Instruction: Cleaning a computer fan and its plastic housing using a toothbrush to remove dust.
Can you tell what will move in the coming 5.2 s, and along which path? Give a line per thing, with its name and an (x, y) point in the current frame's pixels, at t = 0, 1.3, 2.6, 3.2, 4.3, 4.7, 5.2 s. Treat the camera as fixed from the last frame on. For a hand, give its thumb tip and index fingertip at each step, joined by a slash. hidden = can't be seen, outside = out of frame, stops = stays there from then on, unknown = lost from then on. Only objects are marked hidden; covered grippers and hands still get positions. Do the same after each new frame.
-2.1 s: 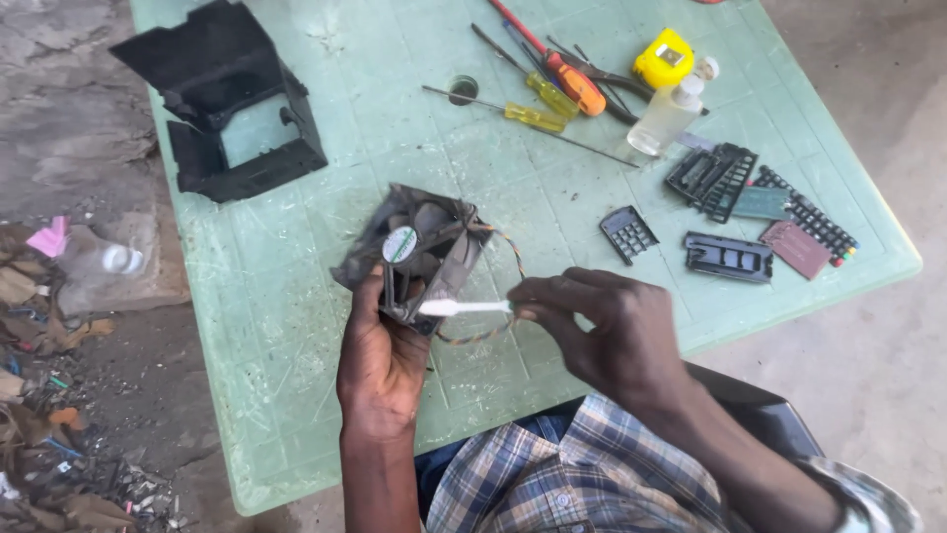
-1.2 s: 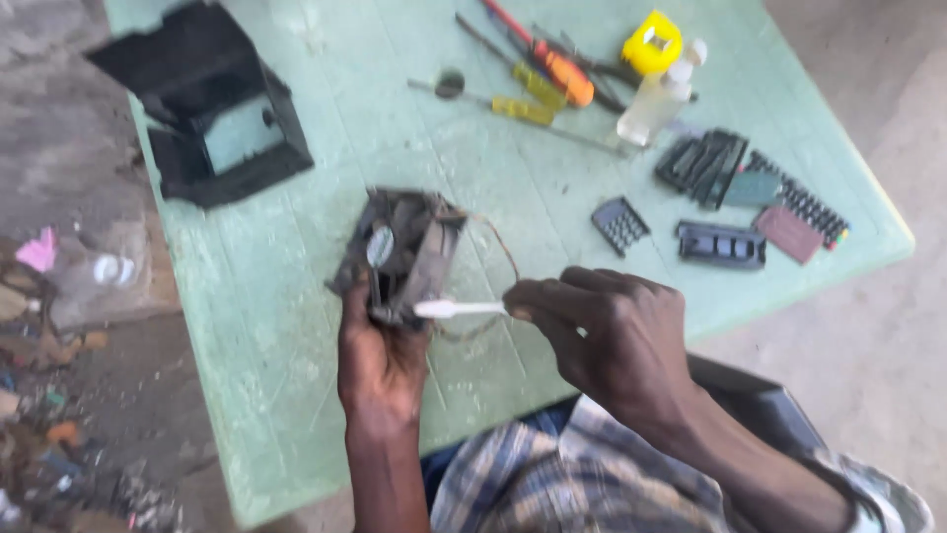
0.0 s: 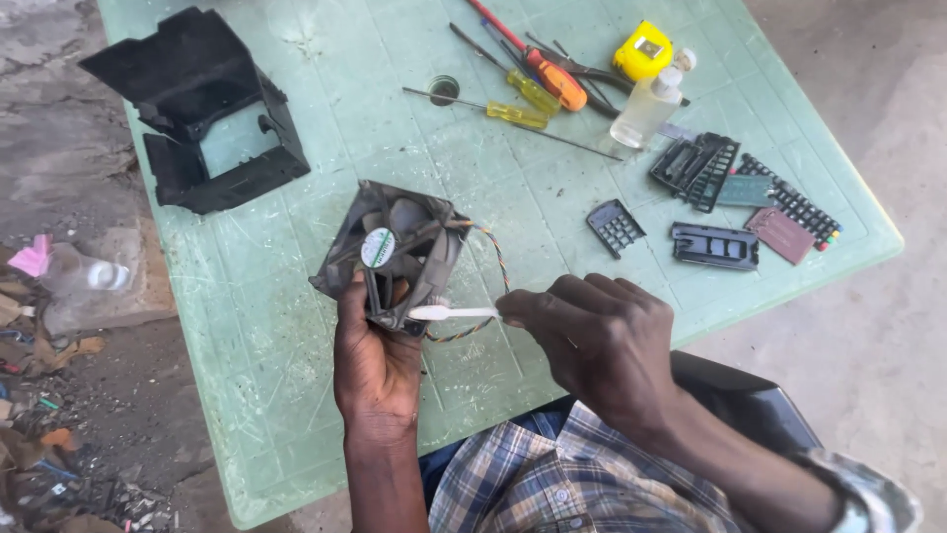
black computer fan with wires: (392, 255) (398, 261) (311, 264) (316, 277) (303, 288) (319, 272) (375, 255)
white and green toothbrush: (494, 312) (474, 284) (455, 344) (465, 348) (481, 366) (468, 358) (525, 323)
left hand: (367, 272)/(378, 261) (364, 281)/(382, 260) (330, 298)/(329, 270) (335, 305)/(348, 270) (328, 305)/(333, 276) (341, 304)/(343, 282) (364, 292)/(356, 267)
right hand: (516, 308)/(500, 305) (490, 266)/(487, 279) (491, 374)/(464, 341) (492, 367)/(463, 349) (511, 382)/(489, 360) (487, 376)/(461, 358) (544, 354)/(528, 326)

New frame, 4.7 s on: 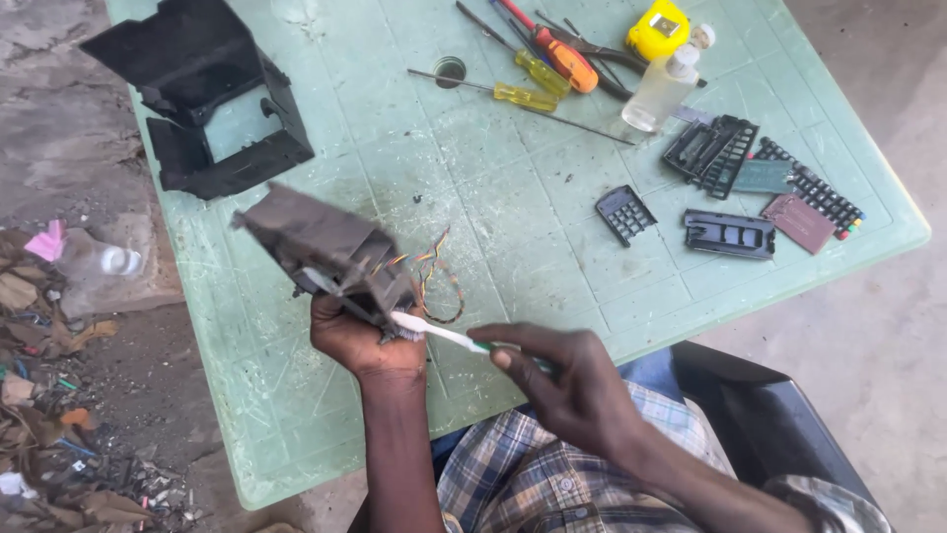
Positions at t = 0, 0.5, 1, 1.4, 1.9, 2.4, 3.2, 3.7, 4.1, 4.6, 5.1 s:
black computer fan with wires: (326, 256) (381, 240) (392, 249) (428, 254) (432, 250) (412, 240) (414, 242) (414, 248) (418, 246) (446, 244) (443, 253)
white and green toothbrush: (473, 345) (532, 311) (510, 273) (595, 222) (467, 170) (444, 150) (499, 210) (587, 133) (437, 237) (353, 299) (581, 211)
left hand: (347, 289)/(350, 267) (370, 277)/(362, 252) (382, 281)/(372, 258) (400, 281)/(410, 245) (354, 282)/(438, 267) (434, 269)/(378, 218) (422, 260)/(387, 235) (435, 265)/(385, 242) (453, 273)/(371, 228) (440, 240)/(431, 193) (408, 248)/(432, 216)
right hand: (492, 363)/(467, 346) (551, 342)/(535, 314) (535, 322)/(520, 306) (618, 254)/(609, 207) (466, 211)/(466, 190) (461, 179)/(451, 150) (527, 241)/(573, 288) (597, 157)/(585, 131) (448, 267)/(451, 256) (403, 313)/(429, 318) (601, 238)/(581, 214)

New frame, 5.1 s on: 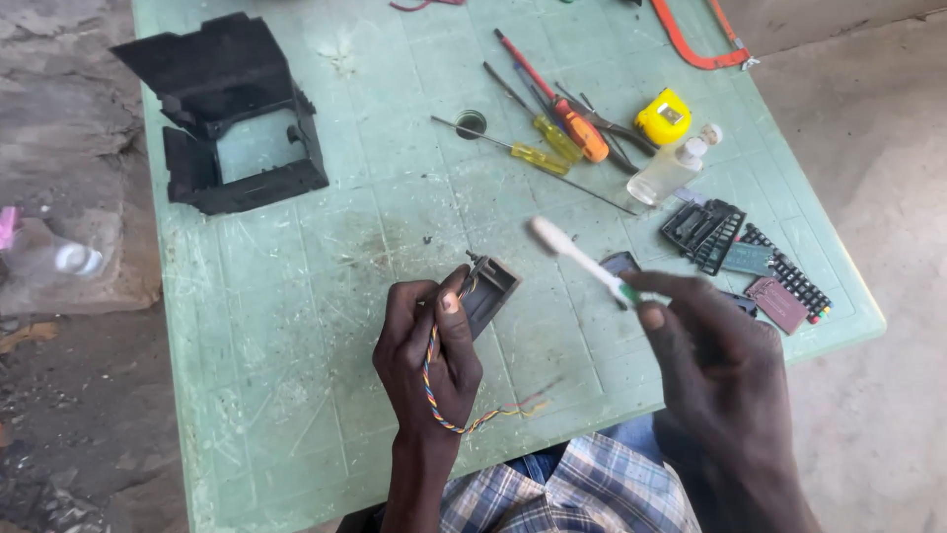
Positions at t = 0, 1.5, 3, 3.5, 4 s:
black computer fan with wires: (473, 306) (505, 343) hidden (466, 289) (456, 320)
white and green toothbrush: (614, 283) (625, 365) (657, 318) (588, 305) (501, 259)
left hand: (443, 299)/(463, 268) (504, 316)/(512, 320) unknown
right hand: (634, 311)/(612, 285) (647, 373)/(622, 361) (676, 360)/(660, 315) (614, 339)/(581, 305) (481, 304)/(486, 336)

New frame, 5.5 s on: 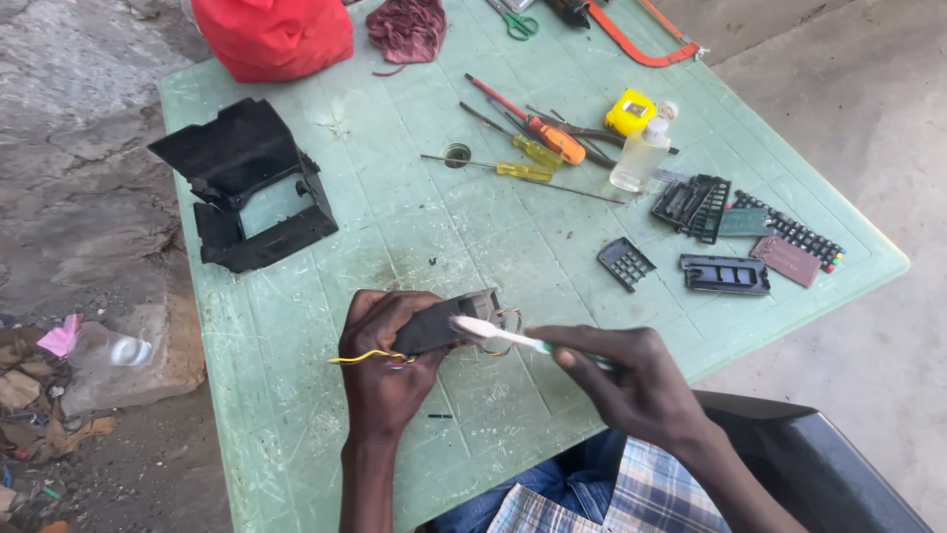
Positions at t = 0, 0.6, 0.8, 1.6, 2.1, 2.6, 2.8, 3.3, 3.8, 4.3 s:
black computer fan with wires: (442, 324) (462, 299) (460, 284) (462, 278) (444, 295) (456, 286) (457, 288) (459, 289) (454, 291) (460, 286)
white and green toothbrush: (539, 345) (541, 329) (524, 313) (538, 293) (615, 275) (521, 306) (513, 286) (588, 208) (466, 397) (484, 335)
left hand: (445, 334)/(444, 309) (487, 303)/(470, 283) (486, 293)/(463, 265) (467, 288)/(458, 259) (443, 357)/(399, 268) (473, 312)/(435, 284) (475, 317)/(434, 285) (473, 316)/(439, 291) (470, 317)/(436, 291) (470, 312)/(444, 297)
right hand: (557, 355)/(529, 330) (568, 354)/(549, 325) (551, 336)/(530, 305) (558, 307)/(534, 275) (627, 293)/(614, 263) (542, 321)/(515, 299) (538, 328)/(512, 303) (594, 246)/(580, 224) (511, 385)/(471, 380) (509, 347)/(474, 337)

